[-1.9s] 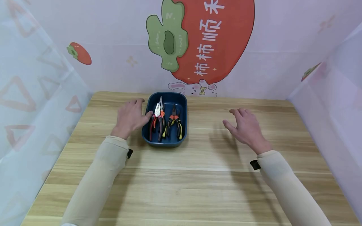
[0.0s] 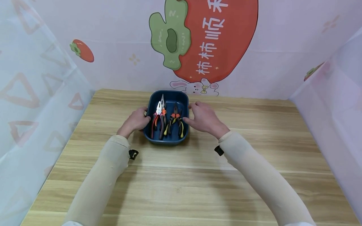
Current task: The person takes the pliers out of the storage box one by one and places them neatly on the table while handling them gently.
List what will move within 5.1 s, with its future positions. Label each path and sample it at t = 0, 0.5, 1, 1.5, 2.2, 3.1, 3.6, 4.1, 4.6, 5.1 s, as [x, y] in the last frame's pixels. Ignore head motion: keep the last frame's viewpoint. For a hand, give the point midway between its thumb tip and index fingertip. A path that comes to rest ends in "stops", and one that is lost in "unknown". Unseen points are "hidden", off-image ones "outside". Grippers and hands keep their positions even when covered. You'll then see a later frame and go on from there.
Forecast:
black-handled needle-nose pliers with orange collars: [176, 116] [176, 116] hidden hidden [175, 115] [173, 116] [173, 116] [172, 116] [171, 116] [169, 111]
right hand: [183, 114] [172, 115] [164, 115] [165, 116] [163, 122] [161, 121] [160, 123] [159, 128] [160, 129] [160, 124]

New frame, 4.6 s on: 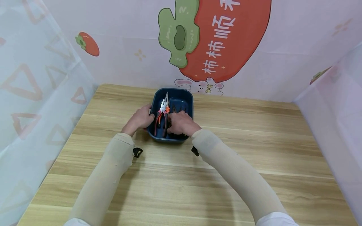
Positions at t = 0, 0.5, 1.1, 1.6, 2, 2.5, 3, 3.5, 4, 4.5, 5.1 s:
black-handled needle-nose pliers with orange collars: [175, 114] [174, 110] [187, 110] [202, 109] [207, 111] [206, 111] stops
right hand: [164, 127] [165, 122] [178, 118] [193, 117] [198, 118] [197, 118] [194, 117] [194, 116] [193, 117] [194, 115] [199, 108]

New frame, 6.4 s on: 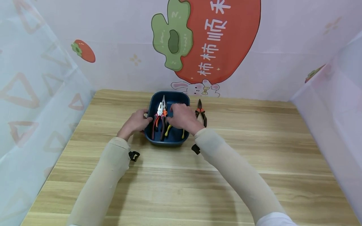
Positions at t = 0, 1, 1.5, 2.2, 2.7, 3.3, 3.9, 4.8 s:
right hand: [165, 115] [156, 122] [152, 123] [153, 119] [152, 118] [156, 118] [154, 118] [163, 118]

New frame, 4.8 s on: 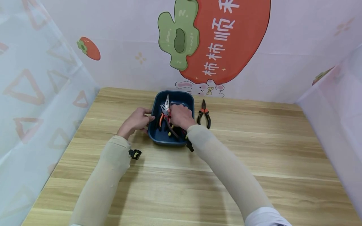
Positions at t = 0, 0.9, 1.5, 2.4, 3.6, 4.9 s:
red and black combination pliers: [169, 117] [170, 118] [169, 117] [191, 106] [221, 112] [219, 112]
right hand: [167, 118] [165, 120] [165, 119] [187, 110] [217, 117] [215, 118]

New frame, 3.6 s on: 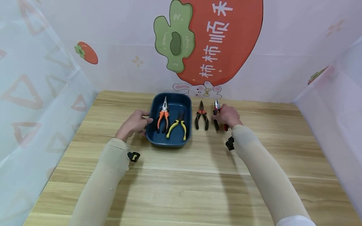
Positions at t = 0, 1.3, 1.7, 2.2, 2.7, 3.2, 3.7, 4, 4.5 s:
right hand: [214, 118] [212, 119] [212, 119] [212, 120] [205, 111] [186, 105] [167, 114] [163, 117] [159, 120]

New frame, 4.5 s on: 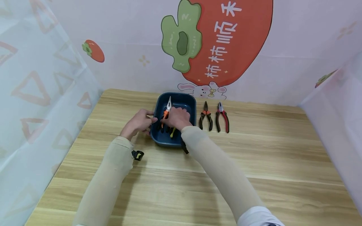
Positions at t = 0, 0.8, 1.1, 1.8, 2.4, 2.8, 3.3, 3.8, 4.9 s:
orange and navy long-nose pliers: [167, 113] [167, 113] [166, 113] [166, 113] [166, 114] [168, 114] [174, 116] [174, 119] [177, 116]
right hand: [163, 119] [161, 122] [160, 121] [159, 120] [160, 120] [163, 119] [171, 123] [174, 124] [174, 115]

